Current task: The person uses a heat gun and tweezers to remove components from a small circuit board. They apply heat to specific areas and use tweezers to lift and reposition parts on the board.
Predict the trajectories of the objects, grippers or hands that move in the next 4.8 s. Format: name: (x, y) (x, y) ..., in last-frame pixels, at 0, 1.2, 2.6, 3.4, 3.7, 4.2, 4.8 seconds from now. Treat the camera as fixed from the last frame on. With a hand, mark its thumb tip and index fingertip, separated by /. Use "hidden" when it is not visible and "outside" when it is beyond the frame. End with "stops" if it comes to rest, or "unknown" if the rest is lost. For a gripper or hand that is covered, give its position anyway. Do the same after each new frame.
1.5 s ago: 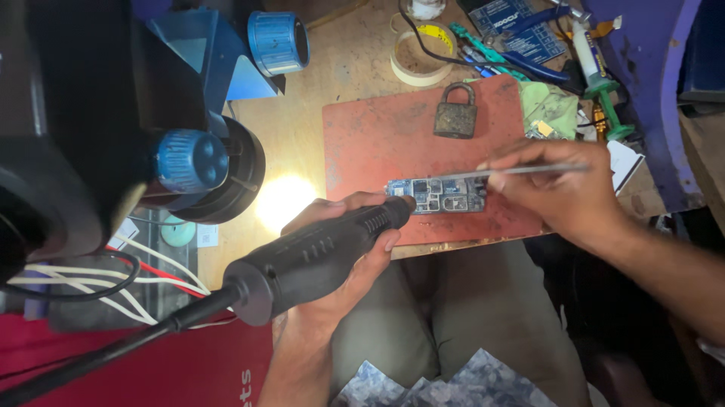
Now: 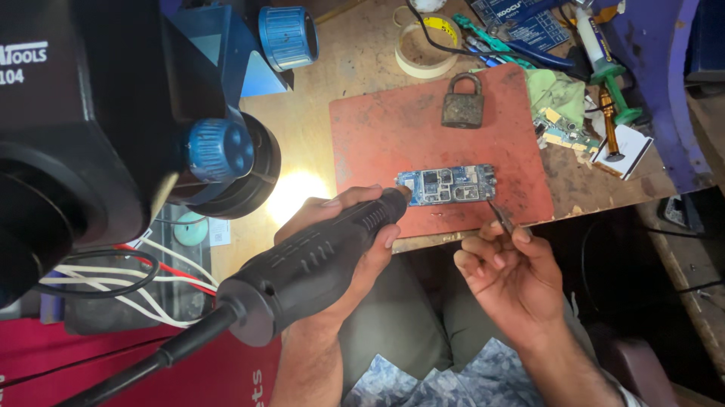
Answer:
black heat gun: (308, 265) (302, 275) (316, 280) stops
metal tweezers: (506, 225) (535, 48) (497, 190) (509, 164) (506, 160) (511, 160) (527, 169)
left hand: (393, 233)/(336, 202) (389, 237)/(330, 208) (404, 244)/(348, 205) (402, 241)/(347, 204) (403, 243)/(347, 203) (401, 240)/(345, 203) (402, 244)/(352, 205)
right hand: (525, 231)/(515, 235) (525, 56)/(532, 41) (496, 201)/(495, 189) (504, 171)/(505, 161) (501, 170)/(504, 155) (505, 171)/(506, 156) (506, 182)/(508, 139)

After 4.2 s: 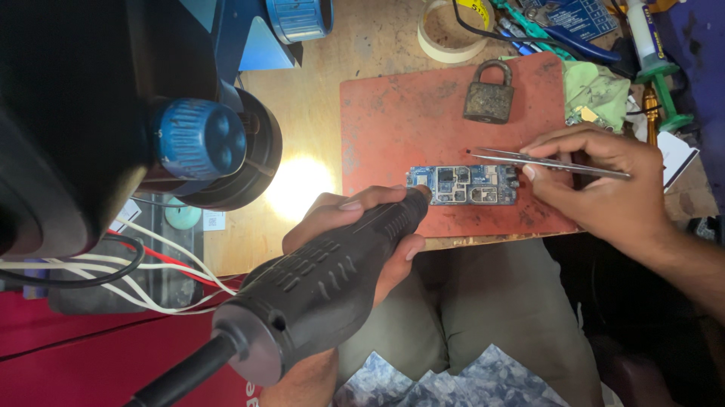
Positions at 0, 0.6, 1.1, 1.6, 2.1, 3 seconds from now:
black heat gun: (317, 283) (314, 285) (315, 279) (300, 289) (296, 297) (293, 302)
metal tweezers: (552, 165) (570, 178) (610, 168) stops
left hand: (415, 245)/(357, 202) (416, 249)/(365, 205) (417, 241)/(359, 204) (417, 243)/(351, 207) (416, 251)/(346, 218) (418, 261)/(348, 222)
right hand: (531, 173)/(534, 157) (531, 185)/(538, 138) (716, 111)/outside (592, 350)/(591, 336) (587, 354)/(583, 341) (524, 223)/(526, 206)

